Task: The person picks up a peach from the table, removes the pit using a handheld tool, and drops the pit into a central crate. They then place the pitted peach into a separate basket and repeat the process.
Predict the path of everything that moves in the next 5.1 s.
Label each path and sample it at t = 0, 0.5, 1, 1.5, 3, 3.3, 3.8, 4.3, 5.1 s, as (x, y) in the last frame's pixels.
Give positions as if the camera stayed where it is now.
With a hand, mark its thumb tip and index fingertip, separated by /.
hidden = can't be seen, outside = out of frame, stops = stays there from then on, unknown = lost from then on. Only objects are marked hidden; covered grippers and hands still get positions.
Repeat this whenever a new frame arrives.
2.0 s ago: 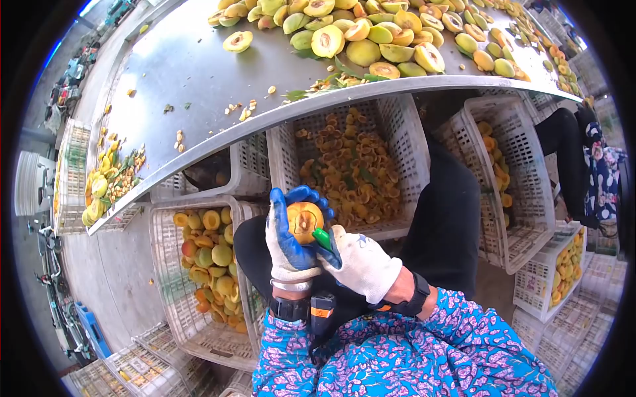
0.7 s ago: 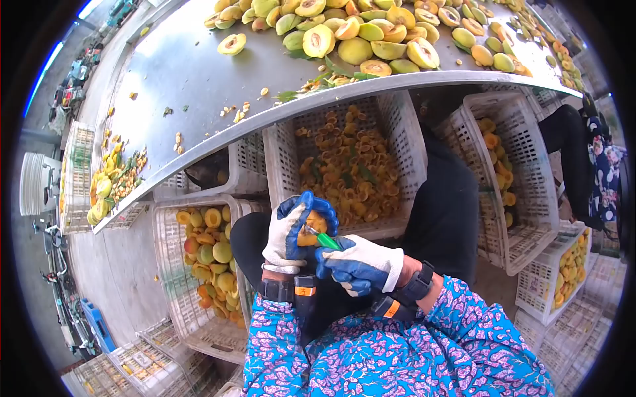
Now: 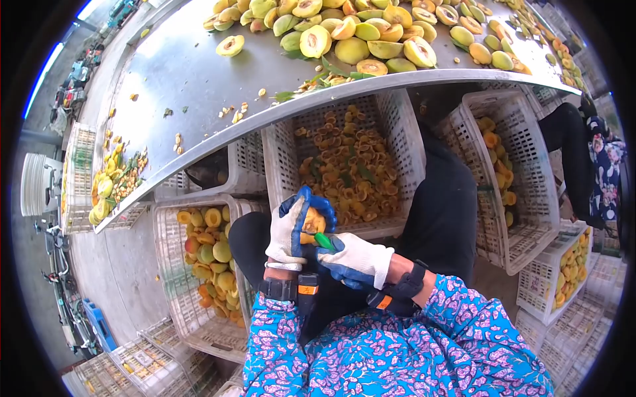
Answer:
green-handled pitting tool: (323, 240) (322, 235) (312, 237) (323, 245) (357, 213) (357, 225) (362, 216) (355, 214) (297, 240)
orange-yellow peach half: (312, 223) (311, 223) (302, 222) (315, 232) (302, 210) hidden hidden hidden hidden
yellow-green peach half: (230, 46) (230, 46) (230, 46) (230, 46) (230, 46) (230, 46) (233, 45) (209, 93) (282, 223)
left hand: (302, 190)/(321, 204) (297, 188)/(319, 201) (280, 194)/(307, 195) (313, 196)/(331, 212) (275, 185)/(298, 182) (172, 222)/(167, 216) (232, 41)/(216, 40) (200, 81)/(219, 72) (256, 201)/(281, 200)
right hand: (317, 257)/(323, 265) (323, 246)/(322, 266) (315, 245)/(311, 268) (326, 255)/(324, 277) (349, 223)/(360, 223) (351, 236)/(358, 242) (355, 225)/(362, 232) (350, 226)/(358, 221) (296, 258)/(305, 247)

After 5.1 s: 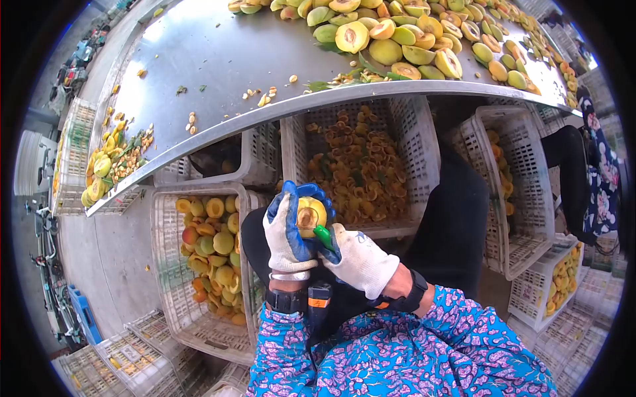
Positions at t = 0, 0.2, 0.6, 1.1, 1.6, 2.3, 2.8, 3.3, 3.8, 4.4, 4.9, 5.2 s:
green-handled pitting tool: (322, 234) (330, 233) (339, 240) (332, 235) (341, 243) (342, 244) (348, 243) (366, 220) (380, 222) (381, 214) (384, 204) (354, 221)
yellow-green peach half: (310, 215) (319, 214) (326, 225) (323, 218) (330, 230) (332, 231) (339, 231) (314, 204) (189, 260) hidden hidden hidden
large yellow peach half: (352, 37) (352, 37) (352, 37) (352, 37) (352, 37) (352, 37) (352, 37) (352, 37) (352, 37) (356, 40) (273, 147) (316, 203)
left hand: (287, 189)/(311, 191) (299, 185)/(320, 189) (321, 187)/(339, 203) (302, 187)/(327, 195) (325, 190)/(343, 208) (333, 197)/(342, 207) (344, 196)/(355, 211) (288, 175)/(314, 174) (178, 209)/(168, 204) (366, 40)/(353, 29) (246, 124)/(281, 101) (274, 183)/(308, 169)
right hand: (320, 252)/(329, 242) (321, 252)/(326, 250) (331, 258)/(333, 265) (329, 253)/(324, 268) (343, 254)/(337, 275) (344, 252)/(339, 275) (350, 256)/(348, 277) (364, 234)/(358, 253) (380, 233)/(384, 235) (382, 222)/(386, 223) (377, 218)/(382, 216) (347, 240)/(359, 227)

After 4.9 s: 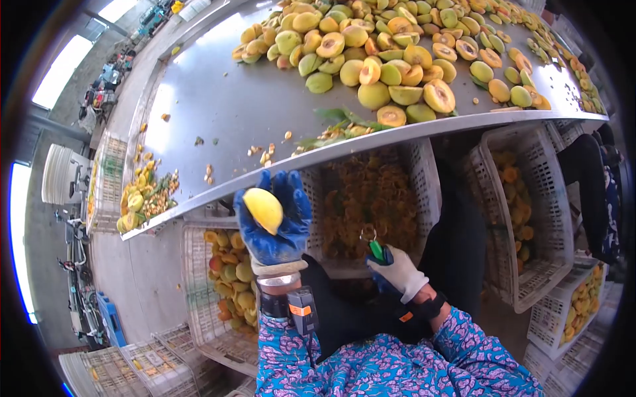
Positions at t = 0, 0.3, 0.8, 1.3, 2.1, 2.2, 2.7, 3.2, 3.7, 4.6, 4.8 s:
green-handled pitting tool: (376, 248) (337, 268) (317, 282) (321, 282) (321, 287) (319, 284) (323, 292) (326, 293) (322, 296) (327, 296) (333, 292)
large yellow peach half: (263, 209) (306, 251) (300, 268) (311, 265) (313, 270) (311, 267) (315, 277) (319, 279) (315, 280) (322, 281) (326, 281)
left hand: (238, 194)/(264, 173) (269, 236)/(297, 223) (265, 251)/(292, 243) (289, 243)/(309, 246) (296, 248)/(318, 252) (292, 247)/(314, 249) (310, 250)/(327, 261) (317, 253)/(331, 262) (301, 248)/(326, 257) (318, 256)/(336, 265) (329, 255)/(345, 267)
right hand: (367, 261)/(374, 259) (328, 284)/(342, 273) (312, 297)/(328, 286) (313, 298)/(319, 297) (313, 302)/(317, 308) (312, 300)/(317, 305) (319, 308)/(321, 311) (325, 306)/(321, 319) (321, 308)/(321, 321) (325, 309)/(321, 322) (337, 299)/(331, 319)

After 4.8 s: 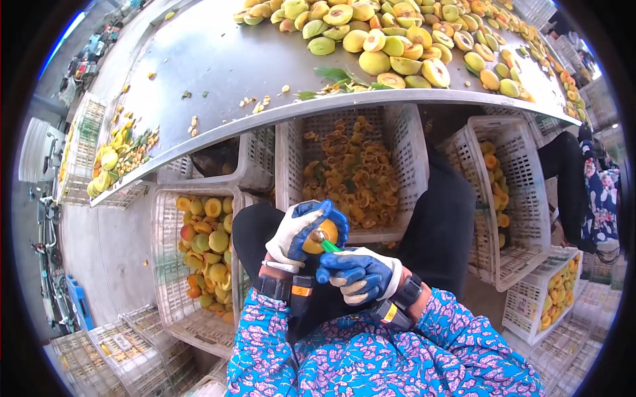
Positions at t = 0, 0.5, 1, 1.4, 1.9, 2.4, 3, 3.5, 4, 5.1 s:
green-handled pitting tool: (328, 246) (357, 222) (360, 225) (371, 216) (396, 161) (332, 186) (306, 239) (304, 241) (306, 240) (307, 249)
large yellow peach half: (320, 235) (314, 216) (191, 249) hidden hidden hidden hidden hidden hidden hidden
small orange peach half: (375, 41) (375, 41) (375, 41) (376, 39) (331, 141) (285, 212) (290, 223) (295, 225) (296, 225) (300, 239)
left hand: (327, 203)/(341, 219) (298, 183)/(322, 190) (179, 196)/(175, 188) (393, 39)/(379, 20) (329, 122)/(335, 113) (264, 188)/(295, 183) (261, 196)/(295, 195) (273, 195)/(303, 204) (272, 193)/(303, 200) (284, 200)/(310, 211)
right hand: (331, 255)/(326, 277) (355, 235)/(346, 252) (360, 236)/(368, 229) (368, 222)/(375, 223) (381, 174)/(377, 172) (315, 209)/(322, 207) (299, 255)/(313, 249) (298, 259)/(303, 254) (300, 255)/(305, 254) (309, 260)/(306, 280)

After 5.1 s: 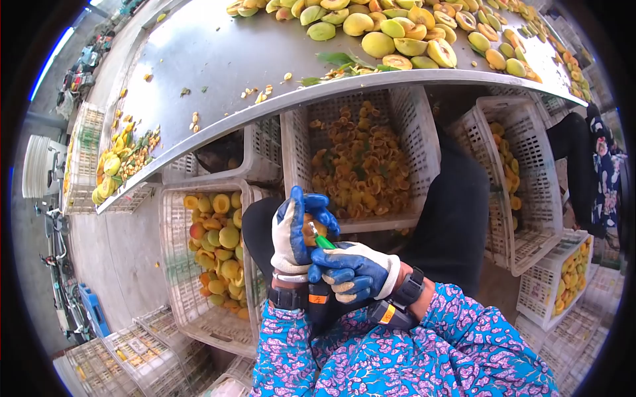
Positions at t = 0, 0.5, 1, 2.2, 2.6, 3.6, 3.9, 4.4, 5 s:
green-handled pitting tool: (322, 241) (339, 230) (369, 207) (379, 171) (310, 211) (309, 220) (311, 220) (312, 218) (319, 229)
small orange peach half: (313, 230) (313, 214) hidden hidden hidden hidden hidden hidden hidden
green peach half: (321, 32) (321, 32) (321, 32) (272, 125) (291, 191) (292, 204) (296, 202) (298, 202) (303, 214)
left hand: (294, 191)/(322, 201) (289, 178)/(320, 183) (187, 202)/(187, 194) (244, 100)/(281, 86) (252, 170)/(291, 156) (267, 177)/(298, 180) (264, 173)/(303, 179) (273, 173)/(304, 181) (280, 175)/(312, 194)
right hand: (324, 252)/(323, 274) (348, 238)/(341, 263) (371, 218)/(376, 212) (373, 190)/(379, 180) (312, 231)/(324, 211) (306, 239)/(312, 228) (308, 236)/(315, 228) (308, 236)/(312, 233) (311, 249)/(319, 253)

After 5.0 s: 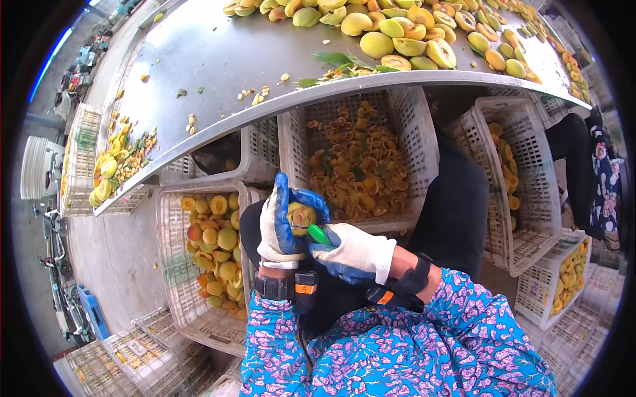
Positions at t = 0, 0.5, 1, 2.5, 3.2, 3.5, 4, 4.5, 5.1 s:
green-handled pitting tool: (317, 233) (316, 233) (317, 241) (319, 229) (331, 235) (339, 224) (369, 205) (386, 207) (388, 202)
green peach half: (301, 217) (302, 215) (307, 221) (311, 219) (317, 221) (327, 214) (314, 186) hidden hidden
large yellow-green peach half: (377, 45) (377, 45) (377, 45) (377, 45) (377, 45) (377, 45) (377, 45) (377, 45) (357, 29)
left hand: (277, 179)/(310, 197) (272, 179)/(311, 199) (288, 180)/(317, 207) (292, 179)/(320, 190) (304, 180)/(330, 191) (328, 170)/(346, 191) (289, 145)/(320, 152) (340, 56)/(326, 37) (373, 23)/(362, 21)
right hand: (309, 253)/(317, 257) (307, 249)/(313, 259) (312, 255)/(314, 268) (326, 241)/(317, 261) (332, 245)/(323, 267) (340, 235)/(338, 255) (369, 215)/(375, 211) (385, 216)/(390, 220) (386, 211)/(391, 212)

